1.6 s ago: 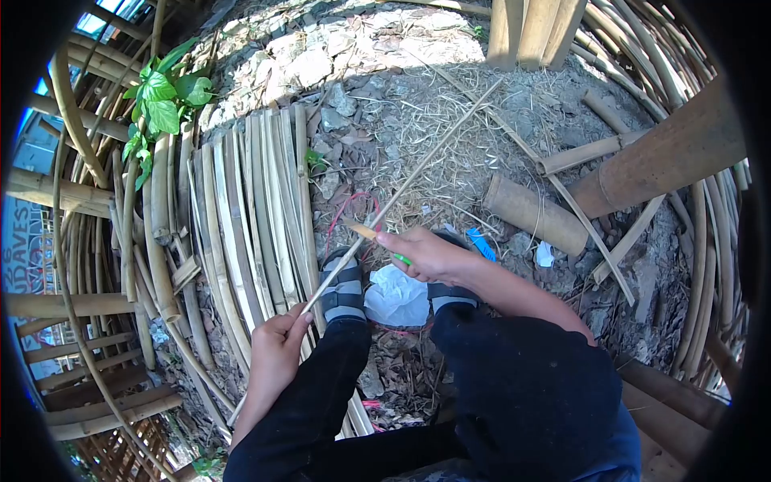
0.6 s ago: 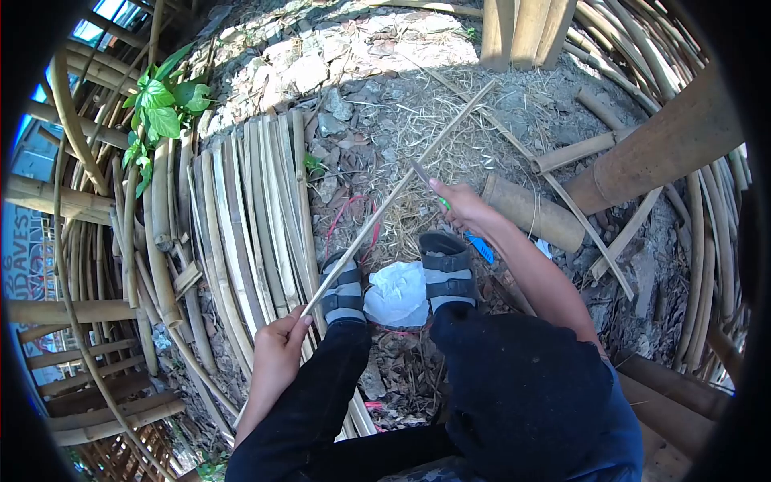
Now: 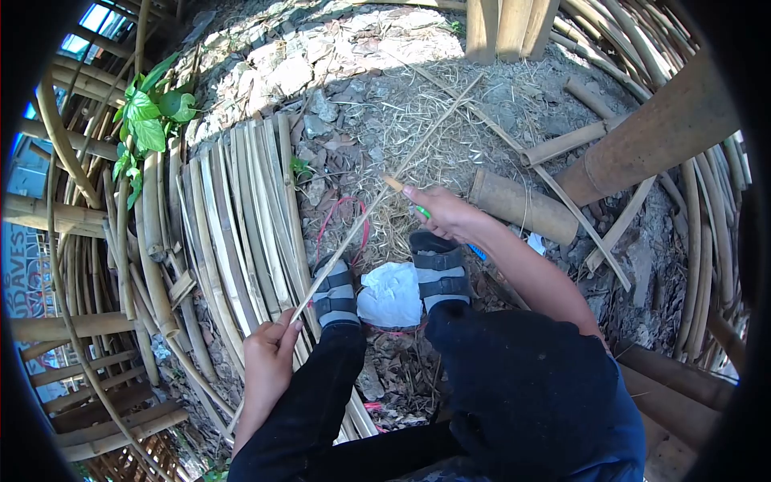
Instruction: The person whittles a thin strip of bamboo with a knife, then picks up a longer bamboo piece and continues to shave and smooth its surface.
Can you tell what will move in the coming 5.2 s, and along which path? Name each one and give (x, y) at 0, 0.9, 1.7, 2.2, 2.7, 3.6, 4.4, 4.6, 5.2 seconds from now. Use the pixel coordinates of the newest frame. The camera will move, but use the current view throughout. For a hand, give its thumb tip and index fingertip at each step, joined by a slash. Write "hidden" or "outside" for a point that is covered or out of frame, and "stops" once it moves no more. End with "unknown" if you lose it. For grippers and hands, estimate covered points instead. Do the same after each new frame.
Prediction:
long thin bamboo strip: (359, 224) (363, 222) (373, 217) (378, 222) (378, 220) (385, 215) stops
knife with green handle: (407, 194) (408, 177) (401, 205) (384, 240) (381, 239) (398, 215) (413, 195) (407, 210) (411, 204)
left hand: (297, 325)/(292, 311) (300, 326)/(294, 313) (299, 319)/(303, 341) (307, 316)/(312, 347) (308, 317)/(311, 348) (313, 322)/(311, 352) stops
right hand: (410, 184)/(428, 216) (406, 172)/(420, 204) (404, 202)/(422, 214) (386, 248)/(413, 245) (385, 240)/(412, 242) (403, 220)/(431, 232) (413, 199)/(437, 210) (408, 209)/(434, 220) (411, 210)/(437, 218)

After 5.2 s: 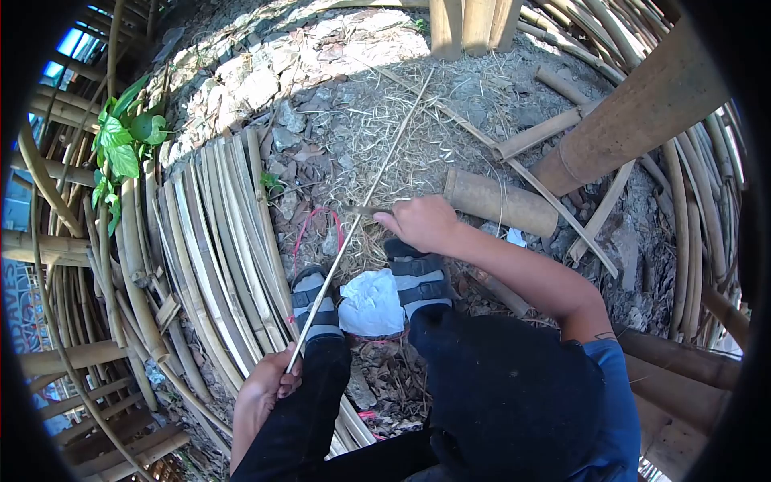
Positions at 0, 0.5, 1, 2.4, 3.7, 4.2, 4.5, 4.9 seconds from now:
knife with green handle: (379, 212) (383, 202) (391, 185) (402, 142) (413, 134) (398, 149) (408, 137) (409, 132)
right hand: (379, 218)/(409, 224) (386, 209)/(417, 220) (393, 190)/(423, 201) (403, 145)/(432, 157) (415, 138)/(440, 149) (403, 147)/(427, 158) (408, 144)/(432, 157) (407, 136)/(433, 148)

